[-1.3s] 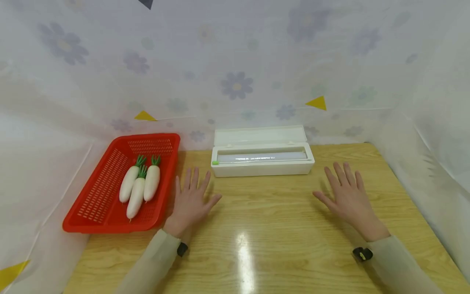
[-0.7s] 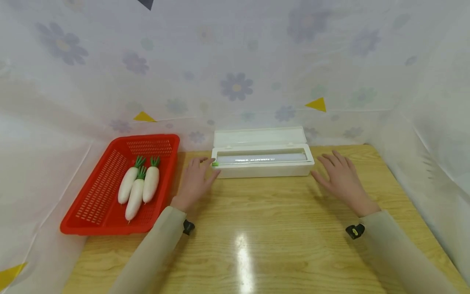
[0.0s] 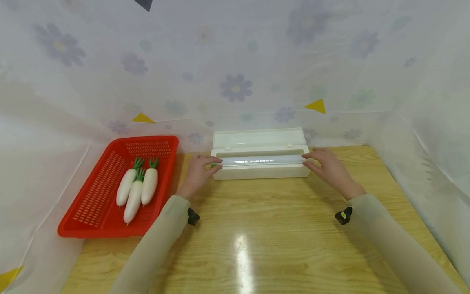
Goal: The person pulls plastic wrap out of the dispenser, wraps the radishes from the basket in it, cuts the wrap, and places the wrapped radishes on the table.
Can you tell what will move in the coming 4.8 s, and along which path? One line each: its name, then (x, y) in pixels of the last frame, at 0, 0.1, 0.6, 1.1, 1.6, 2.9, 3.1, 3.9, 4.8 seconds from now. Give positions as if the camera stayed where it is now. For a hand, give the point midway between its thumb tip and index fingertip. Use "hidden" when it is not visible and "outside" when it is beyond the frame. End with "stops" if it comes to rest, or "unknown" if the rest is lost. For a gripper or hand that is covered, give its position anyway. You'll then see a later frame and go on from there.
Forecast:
clear plastic wrap: (261, 162) (261, 162) (260, 163) (259, 163) (259, 162) (259, 161) (259, 160) (258, 157) (259, 151)
left hand: (225, 164) (225, 164) (225, 166) (226, 164) (225, 160) (226, 158) (225, 158) (221, 153) (217, 143)
right hand: (306, 161) (304, 161) (300, 162) (299, 161) (297, 159) (298, 157) (298, 156) (300, 151) (305, 140)

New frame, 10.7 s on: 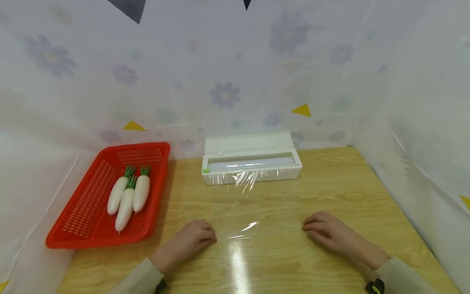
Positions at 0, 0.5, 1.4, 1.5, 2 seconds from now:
left hand: (217, 242) (221, 232) (220, 233) (219, 233) (201, 202)
right hand: (308, 232) (307, 222) stops

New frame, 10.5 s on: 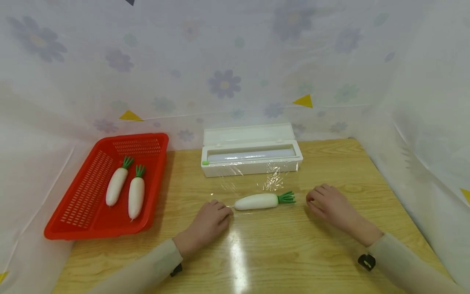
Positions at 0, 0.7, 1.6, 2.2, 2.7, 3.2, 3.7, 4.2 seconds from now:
clear plastic wrap: (256, 189) (257, 188) (256, 187) (256, 183) (256, 180) (255, 178) stops
white radish with green top: (261, 202) (260, 200) (261, 200) (260, 194) (258, 190) (255, 187) (255, 184) (254, 181)
left hand: (233, 216) (228, 201) (254, 203) (254, 195) (253, 191) (251, 188) (249, 184) (247, 182)
right hand: (310, 204) (304, 196) (278, 202) (273, 195) (269, 189) (268, 188) (269, 185) (269, 181)

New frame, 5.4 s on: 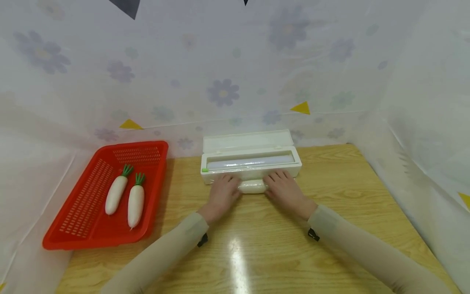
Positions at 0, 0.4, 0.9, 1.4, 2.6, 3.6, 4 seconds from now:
green slide cutter: (205, 170) (205, 170) (205, 170) (205, 170) (208, 169) (246, 167) (261, 164)
left hand: (243, 186) (227, 178) (213, 169) stops
right hand: (267, 186) (264, 184) (253, 180) (230, 171) (210, 169) (249, 167) (264, 165)

